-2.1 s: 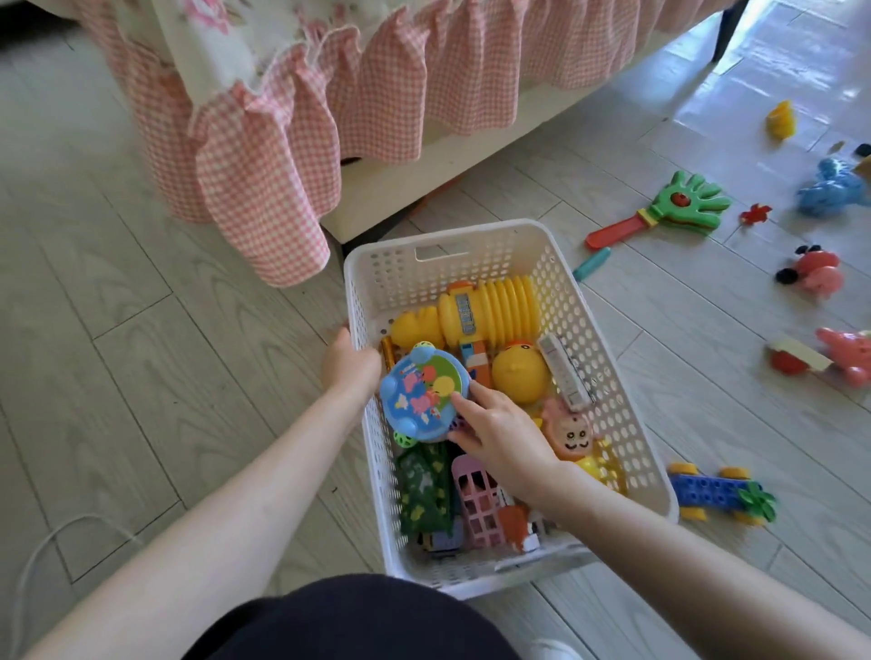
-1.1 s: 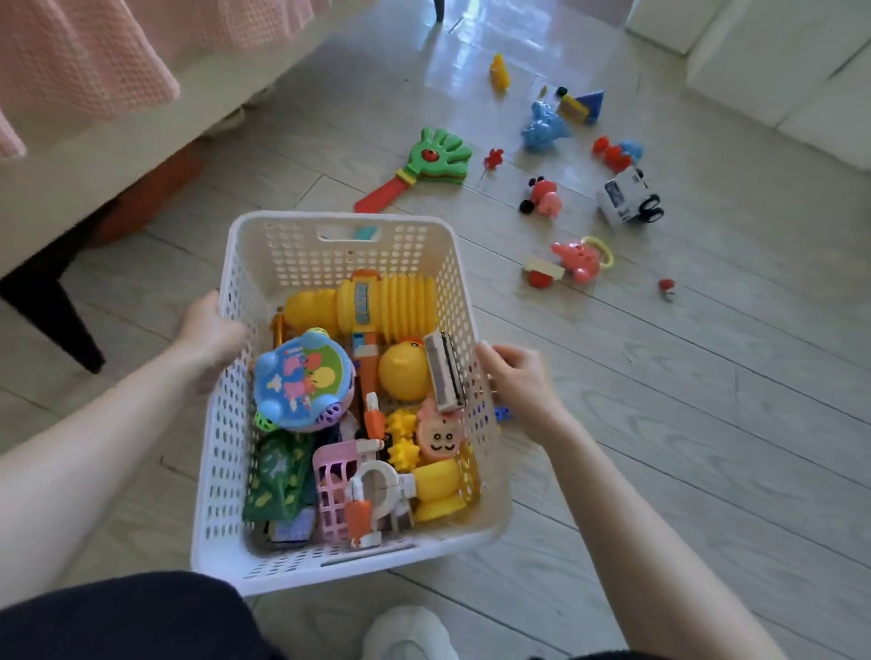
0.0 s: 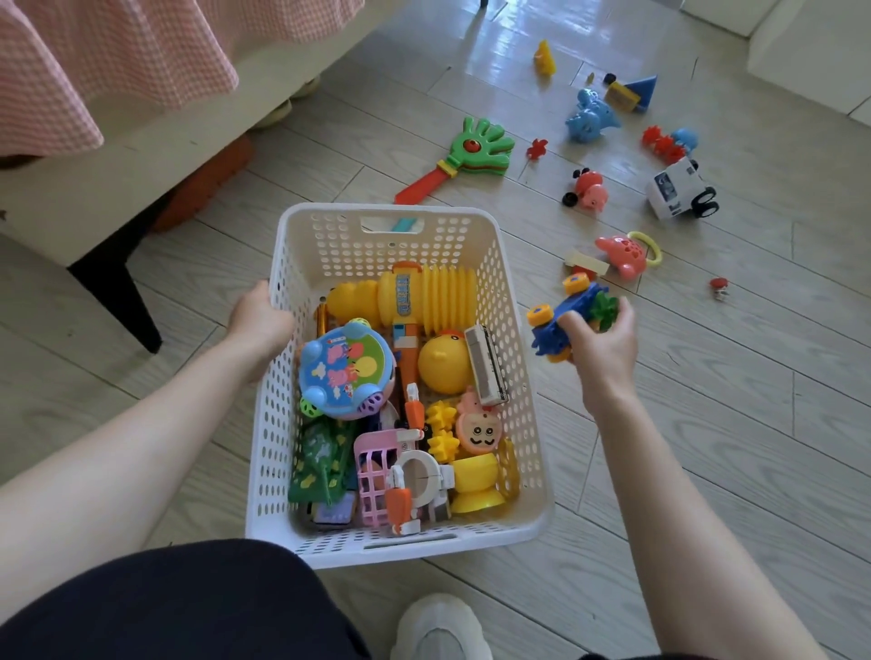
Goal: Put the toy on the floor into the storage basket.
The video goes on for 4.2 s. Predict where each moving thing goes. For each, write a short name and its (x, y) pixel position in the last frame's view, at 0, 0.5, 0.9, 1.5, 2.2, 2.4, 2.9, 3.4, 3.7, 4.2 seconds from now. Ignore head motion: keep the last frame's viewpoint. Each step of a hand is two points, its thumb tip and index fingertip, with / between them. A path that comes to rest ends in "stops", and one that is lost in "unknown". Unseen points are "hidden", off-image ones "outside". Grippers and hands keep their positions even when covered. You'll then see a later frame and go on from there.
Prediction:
white plastic storage basket: (397, 385) (397, 383) (400, 385) (387, 330) (400, 298) (408, 322) (386, 340) (391, 336) (388, 330) (388, 315)
blue block car with yellow wheels: (569, 317) (471, 395) (460, 302) stops
teal plastic stick: (404, 225) (404, 225) (404, 225) (404, 225) (404, 225) (404, 225) (404, 225) (408, 242) (420, 199) (405, 308)
left hand: (285, 314)/(288, 294) (282, 315)/(287, 293) (286, 314)/(289, 296) (242, 314)/(235, 292) (257, 318)/(247, 303) (260, 357)/(246, 341) (256, 364)/(243, 355) (256, 370)/(246, 361) (257, 362)/(242, 351) (261, 356)/(236, 352)
right hand: (564, 314)/(597, 289) (459, 410)/(470, 341) (515, 339)/(535, 313) (480, 229)/(472, 202) (447, 195)/(424, 179) (445, 214)/(418, 200) (428, 216)/(420, 227) (403, 213)/(400, 225) (421, 179)/(423, 176) (408, 316)/(406, 312)

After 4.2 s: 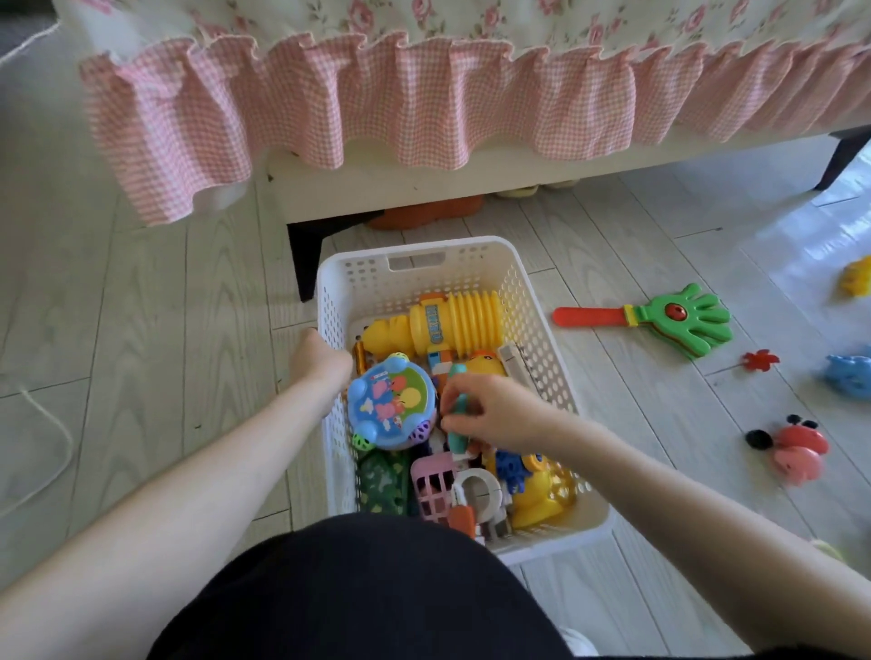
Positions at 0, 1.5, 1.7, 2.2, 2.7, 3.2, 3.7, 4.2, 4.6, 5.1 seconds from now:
white plastic storage basket: (452, 401) (507, 410) (506, 402) (505, 399) (516, 396) (522, 392) (510, 394) (589, 368) (630, 341) (608, 354)
teal plastic stick: (457, 408) (573, 368) stops
green hand clapper with red handle: (656, 317) (656, 317) (666, 315) (666, 313) (663, 258) (458, 377) (597, 288) stops
left hand: (334, 357)/(327, 341) (399, 330)/(395, 320) (397, 331)/(400, 323) (396, 334)/(397, 324) (405, 332)/(396, 321) (408, 314)/(396, 319) (403, 344)/(389, 327) (506, 293)/(502, 282) (571, 266)/(565, 257) (566, 259)/(562, 253)
right hand: (440, 419)/(442, 413) (636, 304)/(628, 318) (619, 299)/(615, 320) (616, 312)/(618, 324) (650, 261)/(639, 269) (453, 399)/(457, 416) (603, 328)/(609, 313) (716, 392)/(727, 399) (752, 386)/(754, 389) (786, 358)/(785, 358)

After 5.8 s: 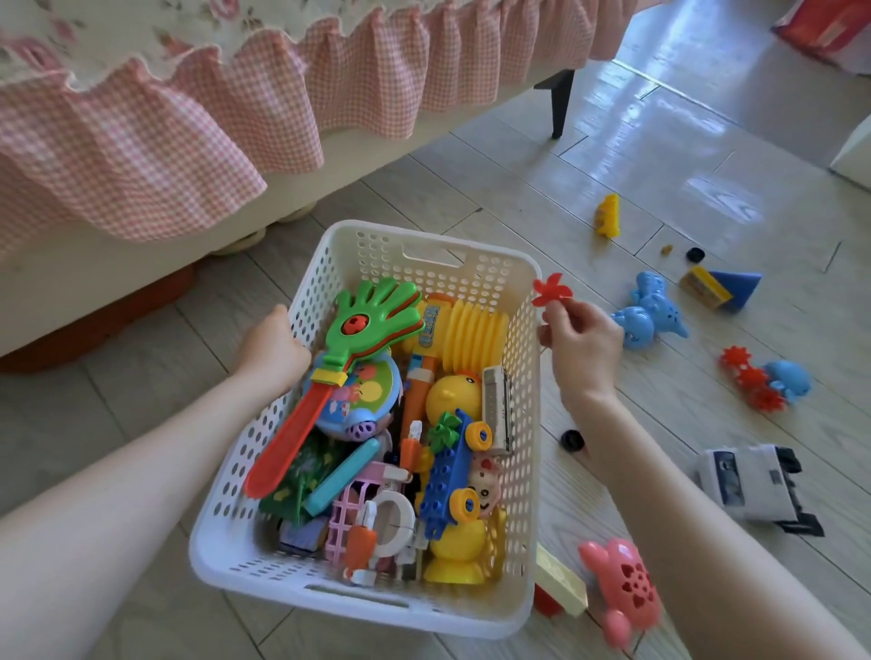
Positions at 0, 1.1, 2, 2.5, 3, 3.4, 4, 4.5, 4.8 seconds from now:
white plastic storage basket: (388, 429) (393, 415) (394, 413) (397, 418) (398, 415) (395, 416) (363, 542) (367, 520) (369, 517)
small red pinwheel piece: (551, 290) (413, 370) (413, 370) hidden hidden hidden hidden hidden hidden
pink toy animal with black eyes: hidden (605, 434) (391, 505) stops
small black toy wheel: (572, 441) (572, 441) (572, 441) (566, 438) (556, 355) (463, 407) stops
cream and red building block: (558, 584) (558, 584) (558, 584) (558, 584) (558, 584) (558, 584) (556, 576) (554, 570) (552, 564)
left hand: (289, 336)/(288, 325) (290, 338)/(288, 323) (286, 338)/(287, 323) (286, 340)/(286, 325) (288, 339)/(287, 322) (289, 340)/(289, 322) (248, 431)/(247, 416) stops
right hand: (555, 301)/(548, 301) (588, 445)/(612, 413) (485, 362)/(487, 353) (558, 445)/(566, 430) (554, 365)/(552, 354) (512, 398)/(512, 373) (505, 517)/(498, 492) (558, 603)/(555, 562) (552, 598)/(553, 598)

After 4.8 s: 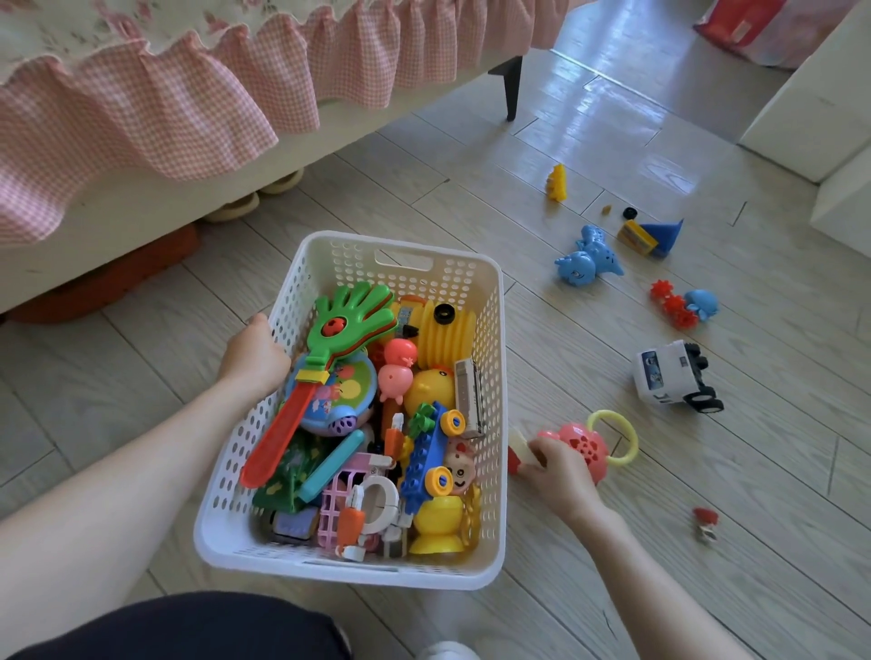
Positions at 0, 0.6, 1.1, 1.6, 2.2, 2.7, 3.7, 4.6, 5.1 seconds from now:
white plastic storage basket: (373, 411) (373, 413) (375, 413) (374, 411) (377, 413) (382, 408) (538, 406) (530, 410) (535, 412)
cream and red building block: (521, 450) (454, 351) (577, 356) stops
pink rattle with yellow ring: (588, 448) (588, 448) (578, 436) (580, 437) (379, 383) (306, 488) (496, 461) stops
white and black toy truck: (676, 376) (676, 376) (676, 376) (676, 376) (676, 376) (676, 376) (676, 376) (666, 365) (680, 247)
left hand: (269, 342)/(266, 335) (271, 343)/(269, 336) (270, 343)/(267, 335) (271, 342)/(268, 333) (271, 342)/(270, 331) (271, 345)/(269, 330) (435, 343)/(425, 330) stops
right hand: (521, 463)/(522, 463) (458, 362)/(468, 365) (556, 436)/(578, 417) (565, 443)/(577, 422) (376, 425)/(370, 378) (319, 488)/(317, 472) (681, 374)/(667, 360) (679, 371)/(674, 371) (708, 255)/(701, 246)

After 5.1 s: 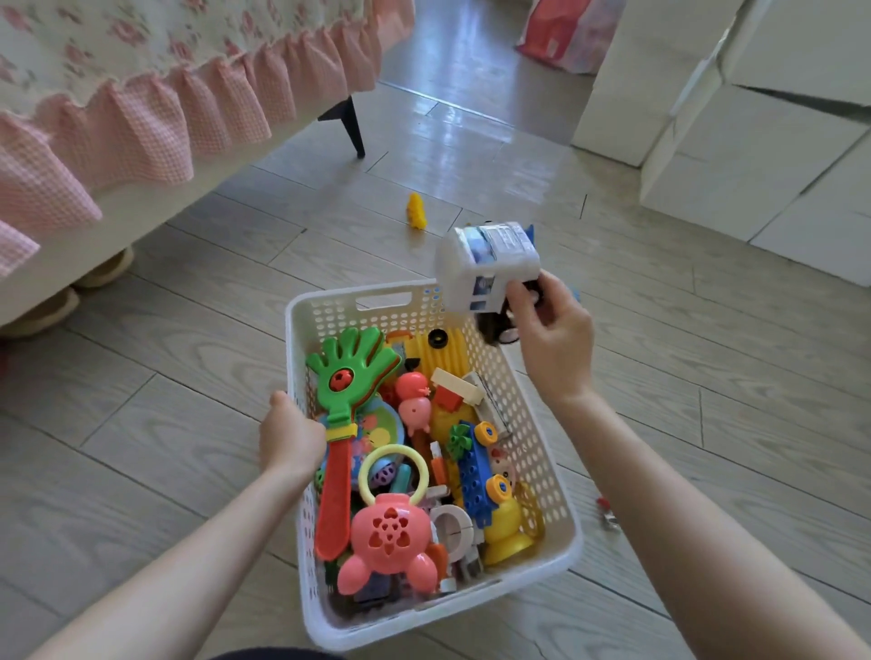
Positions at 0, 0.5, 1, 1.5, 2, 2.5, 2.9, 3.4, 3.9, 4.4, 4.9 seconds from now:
white plastic storage basket: (419, 460) (422, 457) (422, 451) (423, 451) (420, 452) (417, 450) (417, 451) (413, 447) (458, 486) stops
white and black toy truck: (490, 276) (428, 360) (424, 355) (413, 361) (394, 358) (379, 355) (368, 363) (322, 267) stops
small red and white figurine: (607, 513) (607, 513) (607, 513) (607, 513) (607, 513) (607, 513) (607, 513) (607, 513) (607, 513) (607, 513) (613, 489)
left hand: (299, 425)/(291, 410) (300, 423)/(297, 407) (300, 421)/(295, 403) (303, 421)/(296, 405) (303, 421)/(298, 406) (320, 415)/(300, 403) (322, 414)/(298, 406) (296, 399)/(288, 404) (358, 403)/(353, 402) (368, 405)/(363, 401) (367, 402)/(360, 398)
right hand: (515, 279)/(507, 272) (463, 333)/(461, 358) (417, 377)/(447, 328) (429, 377)/(425, 321) (420, 375)/(410, 324) (403, 358)/(406, 348) (383, 381)/(399, 351) (507, 379)/(510, 365) (581, 486)/(570, 466) (606, 510)/(633, 506) (603, 492)/(600, 509)

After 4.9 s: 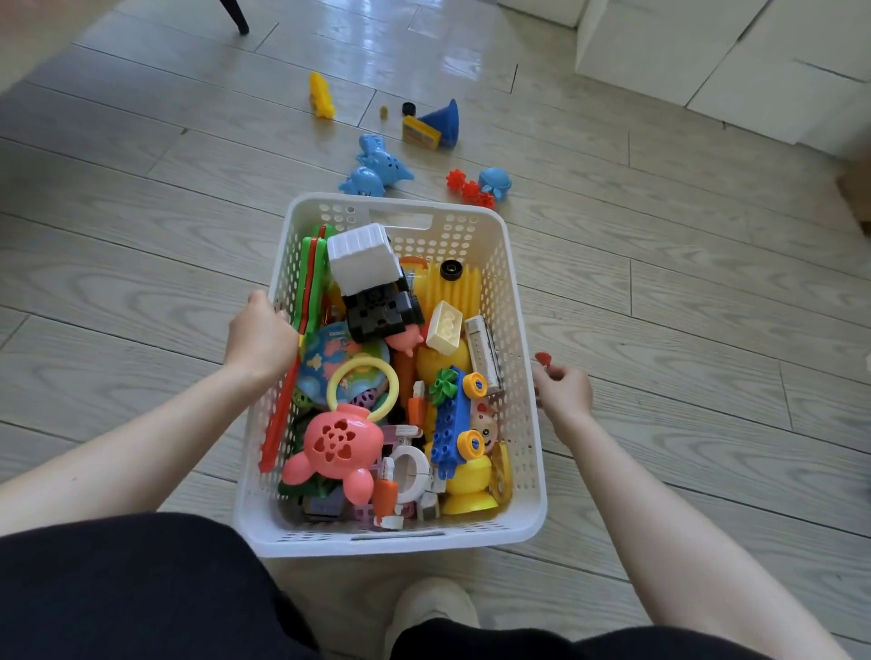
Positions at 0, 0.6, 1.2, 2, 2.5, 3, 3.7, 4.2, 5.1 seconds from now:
white plastic storage basket: (395, 377) (396, 376) (279, 276) (268, 231) (288, 238) (283, 233) (286, 221) stops
small red and white figurine: (546, 363) (296, 151) stops
light blue toy animal: (374, 167) (374, 167) (374, 167) (374, 167) (375, 153) (346, 102) (245, 257) (253, 276) (262, 274)
left hand: (275, 308)/(269, 306) (276, 311)/(272, 310) (116, 249)/(122, 250) (127, 244)/(118, 247) (142, 249)/(138, 243) (150, 254)/(133, 244) (148, 260)/(127, 251) (148, 257)/(123, 246) (149, 253)/(125, 241)
right hand: (536, 366)/(532, 382) (489, 370)/(515, 320) (379, 206)/(380, 170) (328, 154)/(312, 140) (355, 192)/(333, 173) (325, 88)/(328, 59) (278, 296)/(214, 294) (250, 259)/(220, 234) (256, 267)/(219, 245)

